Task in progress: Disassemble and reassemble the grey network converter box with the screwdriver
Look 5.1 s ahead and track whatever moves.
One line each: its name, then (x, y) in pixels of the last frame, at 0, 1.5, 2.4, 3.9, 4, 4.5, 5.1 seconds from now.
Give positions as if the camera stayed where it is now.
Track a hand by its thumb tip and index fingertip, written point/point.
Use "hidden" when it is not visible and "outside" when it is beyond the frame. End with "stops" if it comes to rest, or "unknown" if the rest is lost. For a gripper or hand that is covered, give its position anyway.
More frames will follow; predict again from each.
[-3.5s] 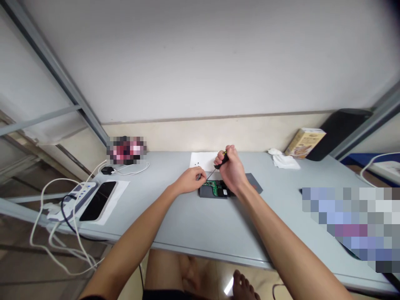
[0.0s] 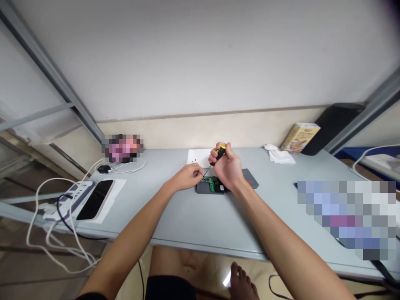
black and yellow screwdriver: (217, 157) (218, 158) (219, 157) (227, 155) (228, 155) (235, 156) (221, 171)
left hand: (200, 176)/(202, 179) (200, 176)/(201, 180) (200, 175)/(201, 179) (202, 170)/(203, 173) (202, 169)/(203, 170) (208, 162)/(208, 163) (204, 190)/(205, 173)
right hand: (233, 137)/(220, 149) (230, 138)/(221, 149) (231, 138)/(222, 149) (237, 140)/(234, 147) (239, 140)/(235, 147) (250, 142)/(245, 147) (210, 176)/(210, 171)

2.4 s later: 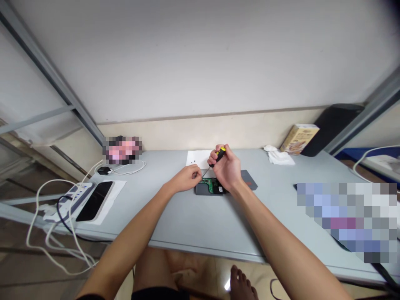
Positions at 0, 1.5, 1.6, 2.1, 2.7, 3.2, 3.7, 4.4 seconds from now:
black and yellow screwdriver: (217, 158) (225, 157) (226, 156) (234, 157) (220, 172) (217, 179) (226, 200) (240, 191)
green circuit board: (213, 186) (213, 186) (213, 186) (213, 186) (210, 185) (207, 181) (211, 198) (212, 201)
grey converter box base tray: (208, 188) (208, 188) (208, 188) (208, 188) (204, 186) (201, 184) (202, 182) (201, 179)
left hand: (199, 177)/(200, 181) (201, 172)/(201, 175) (200, 170)/(202, 172) (207, 164)/(207, 165) (203, 192)/(204, 174) (198, 193)/(199, 173) (196, 191)/(197, 165) (194, 185)/(199, 172)
right hand: (228, 139)/(220, 151) (235, 142)/(232, 149) (237, 141)/(233, 149) (248, 144)/(244, 149) (208, 178)/(209, 172) (208, 188)/(208, 180) (214, 207)/(214, 201) (230, 186)/(230, 180)

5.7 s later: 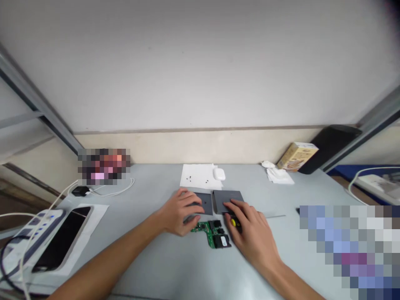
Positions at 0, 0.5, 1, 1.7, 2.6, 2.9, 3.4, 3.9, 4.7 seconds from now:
left hand: (198, 219)/(204, 216) (202, 237)/(209, 227) (204, 238)/(209, 232) (204, 235)/(209, 233) (204, 229)/(208, 228) (196, 215)/(202, 217) (200, 219)/(207, 217) (194, 211)/(203, 213) (186, 199)/(194, 197)
right hand: (228, 216)/(225, 205) (231, 220)/(223, 207) (232, 220)/(224, 206) (234, 219)/(228, 205) stops

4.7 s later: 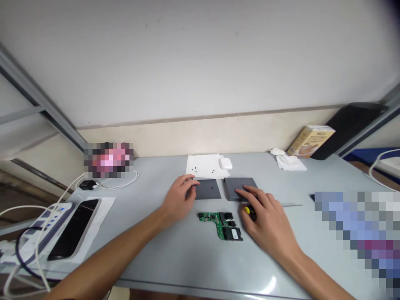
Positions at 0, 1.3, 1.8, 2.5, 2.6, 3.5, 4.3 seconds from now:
black and yellow screwdriver: (251, 211) (242, 232) stops
green circuit board: (223, 225) (219, 220) (219, 218) stops
right hand: (244, 205)/(237, 191) (227, 234)/(222, 222) (228, 230)/(223, 222) (228, 230)/(224, 221) stops

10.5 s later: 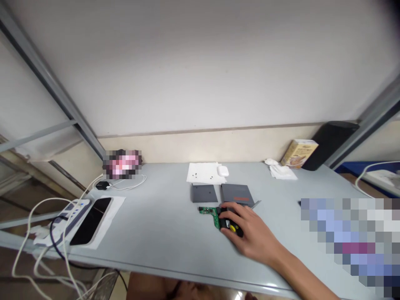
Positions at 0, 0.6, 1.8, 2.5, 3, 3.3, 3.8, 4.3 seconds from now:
green circuit board: (217, 217) (218, 216) (218, 216) (220, 210) stops
right hand: (224, 227)/(221, 220) (224, 227)/(220, 220) (225, 227)/(220, 218) (226, 222)/(222, 213) stops

